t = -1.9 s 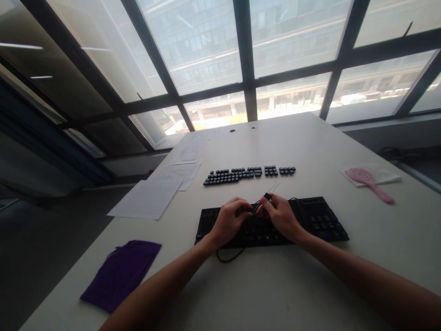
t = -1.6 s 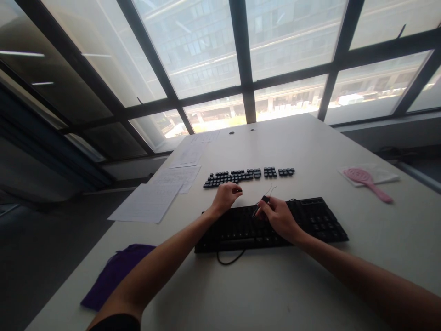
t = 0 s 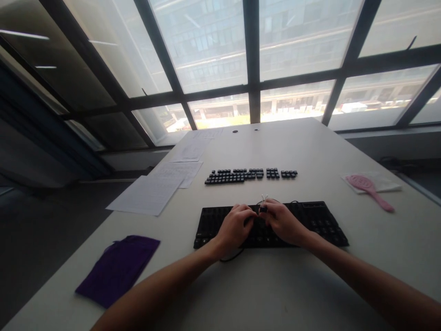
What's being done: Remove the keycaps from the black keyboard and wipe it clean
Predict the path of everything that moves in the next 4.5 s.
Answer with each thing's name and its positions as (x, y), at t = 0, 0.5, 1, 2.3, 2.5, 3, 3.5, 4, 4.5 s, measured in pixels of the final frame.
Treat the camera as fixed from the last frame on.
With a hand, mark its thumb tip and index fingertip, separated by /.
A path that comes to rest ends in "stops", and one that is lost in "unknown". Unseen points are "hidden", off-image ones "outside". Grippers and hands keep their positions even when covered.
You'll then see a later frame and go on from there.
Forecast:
wire keycap puller with black handle: (263, 208) (268, 210) (272, 208) (273, 205) (273, 205) (279, 202) (273, 207) (274, 210) (277, 205)
black keycap: hidden hidden (261, 218) (246, 186) (248, 185) (243, 180) hidden hidden hidden
left hand: (253, 219)/(260, 220) (261, 228)/(265, 224) (260, 223)/(265, 215) (247, 186)/(248, 184) (249, 187)/(250, 186) (247, 181)/(247, 178) (261, 214)/(266, 215) (271, 230)/(270, 225) (269, 223)/(269, 216)
right hand: (261, 211)/(266, 221) (265, 214)/(267, 222) (266, 212)/(264, 215) (266, 206)/(267, 217) (267, 207)/(267, 217) (272, 203)/(270, 210) (269, 211)/(271, 219) (270, 215)/(271, 222) (272, 208)/(273, 216)

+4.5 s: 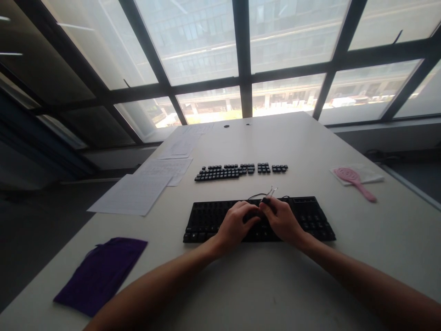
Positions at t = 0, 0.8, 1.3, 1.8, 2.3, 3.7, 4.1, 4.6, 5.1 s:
wire keycap puller with black handle: (266, 200) (266, 200) (266, 199) (266, 199) (266, 198) (274, 192) (277, 196) (270, 215) (287, 195)
black keycap: hidden (260, 215) (245, 182) (241, 178) (240, 178) (240, 175) hidden hidden hidden
left hand: (259, 219)/(259, 211) (258, 221)/(264, 219) (246, 182)/(246, 180) (243, 178)/(243, 178) (243, 177)/(242, 179) (242, 173)/(243, 173) (259, 207)/(265, 208) (263, 216)/(268, 217) (271, 226)/(270, 217)
right hand: (261, 204)/(262, 211) (262, 203)/(263, 212) (261, 202)/(262, 213) (261, 202)/(263, 214) (261, 203)/(263, 213) (268, 193)/(265, 202) (272, 200)/(273, 207) (269, 219)/(268, 226) (280, 196)/(280, 205)

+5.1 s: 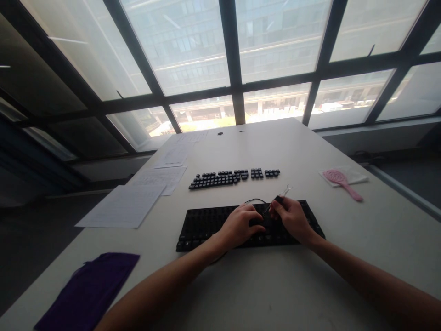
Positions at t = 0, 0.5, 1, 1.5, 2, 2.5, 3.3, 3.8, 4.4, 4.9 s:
wire keycap puller with black handle: (278, 200) (278, 200) (280, 198) (284, 208) (285, 207) (284, 210) (275, 216) (267, 216) (279, 213) (278, 211)
left hand: (265, 231)/(264, 222) (268, 231)/(268, 223) (266, 226)/(267, 224) (266, 227)/(267, 223) (258, 220)/(264, 221) (255, 218)/(262, 218) (253, 216)/(261, 216) (252, 216)/(260, 218) (264, 225)/(267, 220) (258, 216)/(261, 213)
right hand: (272, 201)/(272, 210) (271, 201)/(272, 211) (274, 200)/(274, 210) (276, 210)/(275, 210) (276, 211)/(277, 211) (274, 216)/(274, 217) (265, 219)/(265, 222) (259, 219)/(260, 223) (270, 210)/(269, 216) (271, 207)/(268, 212)

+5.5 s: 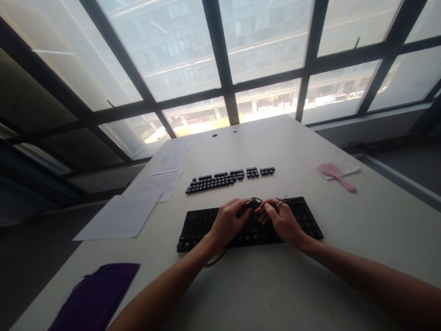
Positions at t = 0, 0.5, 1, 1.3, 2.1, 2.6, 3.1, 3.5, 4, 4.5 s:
wire keycap puller with black handle: (273, 206) (272, 204) (273, 203) (273, 204) (289, 188) (275, 195) (289, 186) (282, 198) (281, 199) (283, 203)
wide black keycap: (252, 204) (242, 185) (241, 184) (240, 183) (238, 180) stops
left hand: (250, 209)/(252, 202) (240, 188)/(240, 186) (242, 185)/(244, 184) (241, 182)/(242, 182) (262, 218)/(264, 208) (252, 218)/(254, 208) (269, 206)/(276, 207) (271, 207)/(278, 209) (272, 208)/(278, 211) (282, 221)/(280, 216)
right hand: (264, 203)/(260, 209) (265, 202)/(260, 210) (265, 202)/(260, 210) (266, 201)/(260, 209) (277, 186)/(276, 185) (269, 198)/(271, 203) (281, 189)/(284, 195) (279, 204)/(280, 207) (277, 205)/(278, 208) (279, 209)/(279, 214)

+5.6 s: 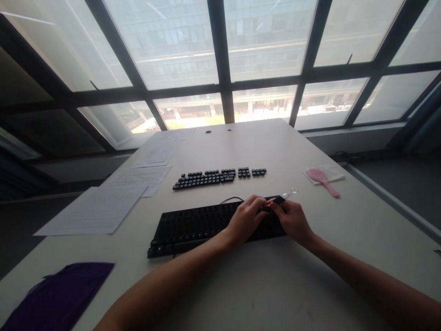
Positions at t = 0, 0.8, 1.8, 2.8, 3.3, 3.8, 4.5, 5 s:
black keycap: (266, 208) (254, 186) (255, 177) stops
left hand: (267, 213)/(269, 207) (255, 188)/(256, 185) (257, 178)/(256, 178) (265, 208)/(271, 209) (268, 212)/(275, 212) (274, 217)/(276, 211) (271, 213)/(277, 212) (270, 209)/(268, 203)
right hand: (270, 204)/(266, 205) (272, 201)/(269, 206) (273, 201)/(270, 205) (274, 207)/(274, 211) (275, 212)/(275, 217) (279, 201)/(278, 205) stops

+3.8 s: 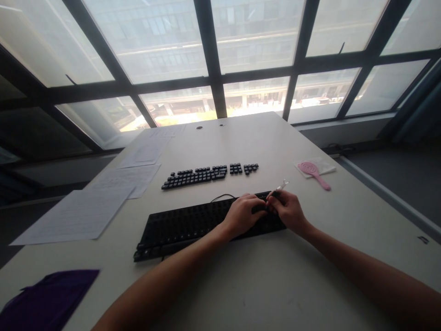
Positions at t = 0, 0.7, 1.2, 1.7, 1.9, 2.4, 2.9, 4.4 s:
black keycap: hidden (264, 205) (260, 200) (256, 182) (254, 174) stops
left hand: (266, 213)/(267, 207) (262, 210)/(268, 208) (261, 206)/(259, 199) (255, 182)/(256, 180) (255, 178)/(256, 177) (253, 173)/(253, 170) (263, 204)/(270, 206) (273, 209)/(278, 206)
right hand: (269, 197)/(268, 201) (268, 199)/(270, 206) (269, 196)/(268, 204) (269, 197)/(268, 205) (269, 197)/(269, 205) (272, 193)/(270, 201) (270, 198)/(273, 205) (277, 197)/(278, 204)

